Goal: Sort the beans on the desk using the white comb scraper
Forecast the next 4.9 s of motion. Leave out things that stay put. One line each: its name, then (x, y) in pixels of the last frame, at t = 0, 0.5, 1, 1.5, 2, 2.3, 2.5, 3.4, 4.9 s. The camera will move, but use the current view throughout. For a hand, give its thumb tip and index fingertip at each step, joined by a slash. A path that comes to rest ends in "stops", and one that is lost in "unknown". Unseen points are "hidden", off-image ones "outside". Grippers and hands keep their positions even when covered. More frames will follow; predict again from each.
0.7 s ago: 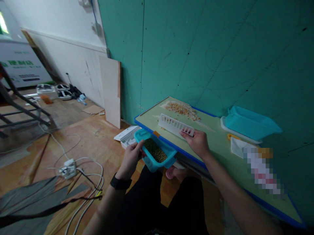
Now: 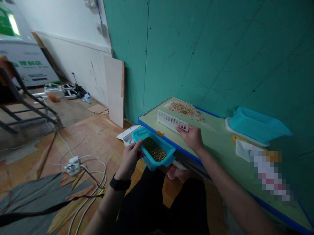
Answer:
white slotted comb scraper: (172, 123) (178, 133) (198, 115) (196, 118) (195, 119) (195, 120) (195, 120) (193, 122) (193, 131)
teal container holding beans: (154, 149) (154, 149) (166, 156) (169, 158) stops
left hand: (144, 140)/(142, 149) (144, 140)/(143, 149) (156, 149)/(154, 159) (160, 152)/(158, 162) (162, 153)/(159, 163) (161, 153)/(159, 164) (161, 153)/(159, 164) (161, 153)/(159, 162) (160, 150)/(158, 160)
right hand: (177, 128)/(177, 127) (184, 138)/(183, 138) (201, 119)/(203, 118) (200, 122)/(201, 120) (199, 122)/(200, 120) (200, 124)/(200, 121) (201, 124)/(200, 122) (199, 125)/(199, 123) (198, 137)/(198, 137)

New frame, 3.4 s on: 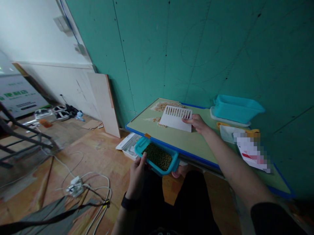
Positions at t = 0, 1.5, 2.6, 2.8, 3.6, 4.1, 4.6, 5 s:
white slotted comb scraper: (176, 118) (175, 127) (166, 118) (166, 118) (163, 123) (174, 124) (175, 143) (169, 131)
teal container holding beans: (157, 157) (158, 157) (156, 157) (156, 156) (156, 156) (155, 157) (155, 157) (150, 155)
left hand: (148, 154)/(149, 162) (147, 151)/(148, 161) (145, 151)/(146, 162) (145, 151)/(146, 162) (145, 152)/(146, 161) (144, 152)/(146, 161) (144, 151)/(146, 161) (139, 149)/(141, 159)
right hand: (181, 120)/(182, 118) (180, 132)/(181, 131) (171, 122)/(172, 121) (170, 122)/(171, 121) (168, 127)/(169, 125) (178, 129)/(180, 131) (181, 150)/(180, 150) (174, 137)/(176, 139)

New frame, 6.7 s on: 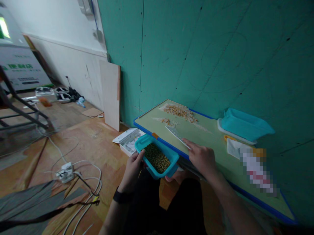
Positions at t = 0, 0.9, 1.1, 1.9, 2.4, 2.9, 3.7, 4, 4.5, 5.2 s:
white slotted comb scraper: (177, 136) (183, 126) (183, 126) (178, 126) (180, 130) (176, 133) (177, 124) (176, 123) (173, 122) (168, 125)
teal container holding beans: (156, 157) (157, 158) (157, 158) (157, 157) (157, 157) (157, 156) (154, 152) stops
left hand: (146, 150)/(144, 160) (146, 151)/(145, 161) (146, 151)/(145, 161) (147, 150)/(145, 160) (146, 150)/(145, 161) (146, 146)/(144, 157) (145, 142)/(143, 153) stops
right hand: (192, 148)/(183, 139) (188, 133)/(188, 133) (188, 133)/(188, 134) (183, 133)/(183, 135) (184, 137)/(184, 137) (181, 140)/(180, 137) (182, 130)/(182, 130) (180, 130)/(181, 130) (177, 128)/(177, 127) (173, 129)/(172, 128)

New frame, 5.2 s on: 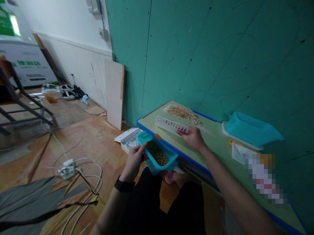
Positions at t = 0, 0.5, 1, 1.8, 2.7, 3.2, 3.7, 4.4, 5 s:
white slotted comb scraper: (172, 126) (173, 134) (181, 135) (179, 140) (163, 130) (175, 134) (182, 129) (183, 123) (181, 119)
teal container holding beans: (157, 153) (157, 153) (157, 152) (157, 153) (163, 162) stops
left hand: (148, 142)/(145, 152) (148, 142)/(145, 152) (148, 143)/(145, 152) (148, 143)/(145, 153) (153, 154)/(151, 165) stops
right hand: (177, 131)/(176, 129) (178, 140)/(176, 138) (186, 141)/(185, 138) (184, 147)/(181, 143) (174, 141)/(169, 134) (188, 146)/(180, 138) (188, 138)/(187, 138) (184, 129)/(185, 130) (182, 125)/(182, 126)

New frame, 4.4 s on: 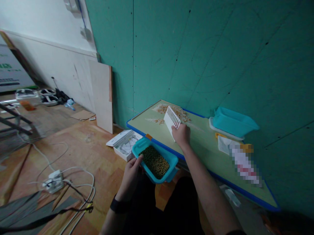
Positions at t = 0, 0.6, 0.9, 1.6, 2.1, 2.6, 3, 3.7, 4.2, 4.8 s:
white slotted comb scraper: (172, 121) (171, 118) (180, 123) (201, 127) (182, 121) (183, 119) (185, 118) (166, 113) (166, 114) (164, 115)
right hand: (174, 127)/(175, 128) (171, 123)/(172, 124) (181, 127)/(180, 129) (203, 131)/(204, 128) (183, 125)/(185, 123) (185, 123)/(186, 121) (184, 121)/(187, 118) (170, 115)/(172, 115) stops

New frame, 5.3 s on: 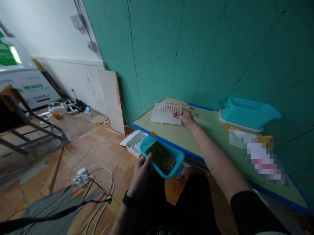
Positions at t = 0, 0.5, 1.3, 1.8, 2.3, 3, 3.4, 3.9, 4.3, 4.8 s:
white slotted comb scraper: (166, 114) (166, 115) (165, 117) (172, 114) (199, 131) (192, 129) (184, 126) (183, 127) (181, 129) (177, 134)
teal container holding beans: (162, 157) (161, 157) (162, 157) (161, 157) (161, 155) (157, 153) stops
left hand: (151, 155)/(152, 161) (151, 155)/(152, 162) (152, 155)/(152, 161) (152, 155)/(154, 159) (153, 151)/(152, 158) (148, 148)/(149, 155) (147, 147)/(148, 152) stops
right hand: (172, 116)/(174, 113) (171, 116)/(173, 114) (171, 118)/(172, 116) (178, 116)/(180, 113) (205, 136)/(206, 136) (197, 134)/(199, 133) (188, 130)/(190, 130) (188, 131)/(190, 131) (187, 132)/(189, 132) (182, 138)/(184, 138)

